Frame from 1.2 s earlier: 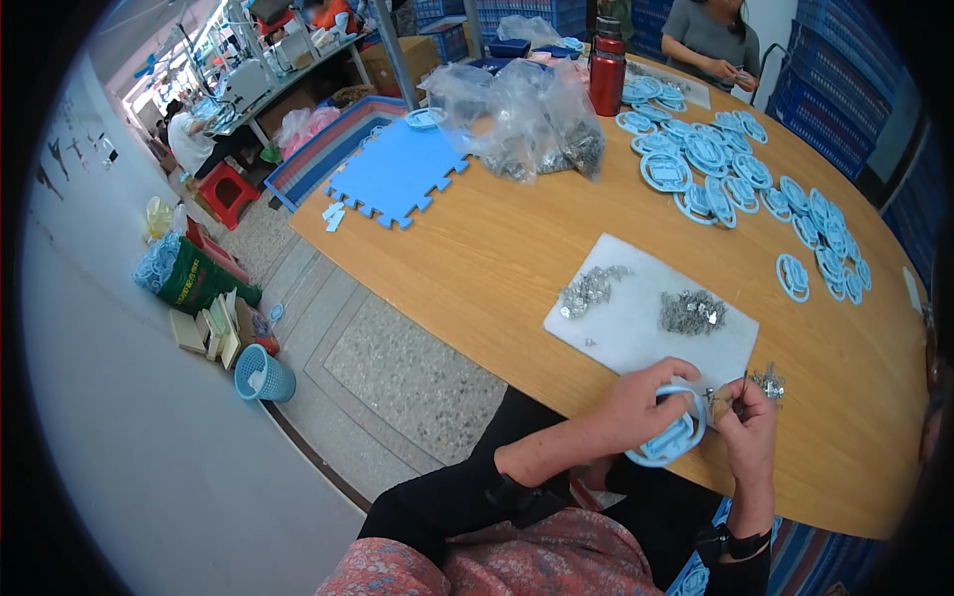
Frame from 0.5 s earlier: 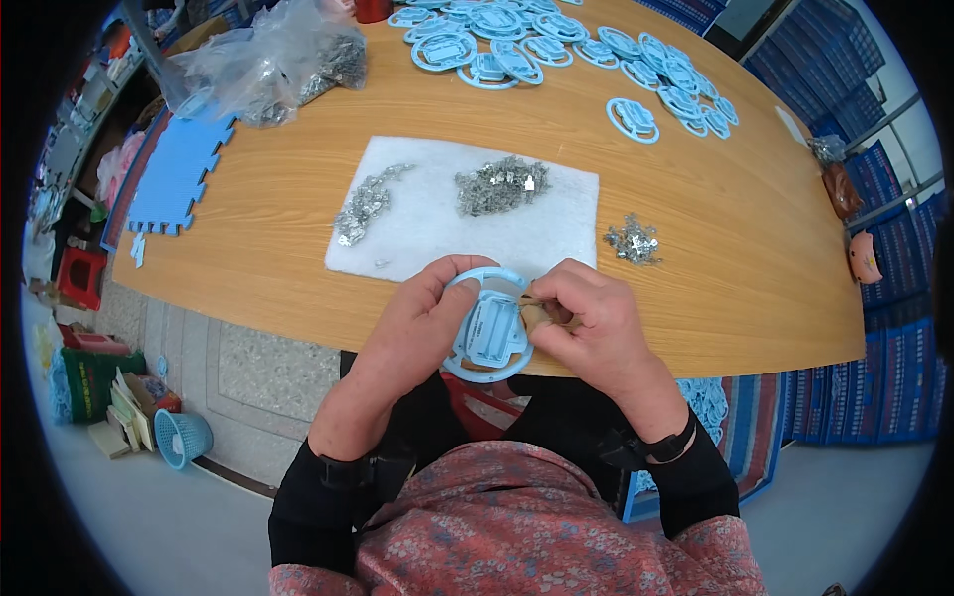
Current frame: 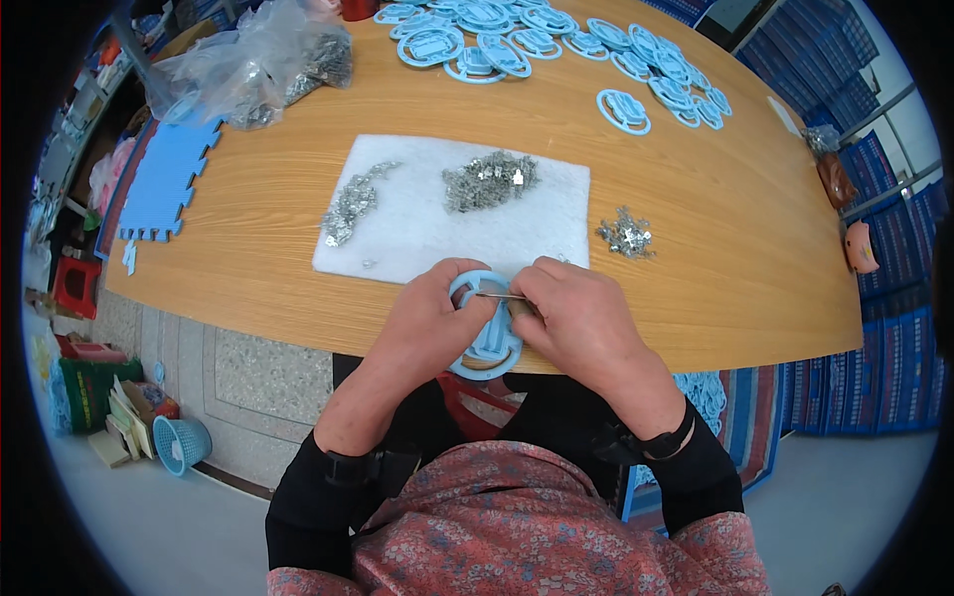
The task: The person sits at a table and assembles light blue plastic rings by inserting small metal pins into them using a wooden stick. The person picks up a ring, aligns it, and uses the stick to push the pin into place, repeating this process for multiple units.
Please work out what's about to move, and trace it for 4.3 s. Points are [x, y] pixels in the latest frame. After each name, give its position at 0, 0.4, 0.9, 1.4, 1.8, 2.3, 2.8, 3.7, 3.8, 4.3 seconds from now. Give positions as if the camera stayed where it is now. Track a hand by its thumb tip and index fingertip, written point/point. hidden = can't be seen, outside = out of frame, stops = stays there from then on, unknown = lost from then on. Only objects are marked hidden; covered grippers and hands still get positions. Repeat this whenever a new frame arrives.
light blue plastic ring: [486, 325] [486, 327] [485, 327] [484, 324] [485, 328] [454, 317] [440, 322] [480, 238] [487, 246] [488, 245]
thin stick tool: [507, 297] [540, 287] hidden hidden hidden hidden hidden [618, 280] [621, 272] [612, 275]
left hand: [484, 297]/[480, 279] [482, 295]/[483, 281] [470, 284]/[478, 278] [469, 284]/[477, 275] [465, 285]/[482, 273] [463, 295]/[488, 276] [473, 308]/[507, 284] [453, 247]/[431, 215] [439, 285]/[423, 254] [331, 432]/[327, 421]
right hand: [523, 313]/[529, 297] [550, 313]/[539, 276] [542, 331]/[529, 311] [541, 334]/[523, 308] [533, 314]/[524, 302] [540, 329]/[527, 292] [505, 378]/[483, 360] [621, 286]/[622, 276] [628, 286]/[630, 275] [630, 289]/[639, 264]

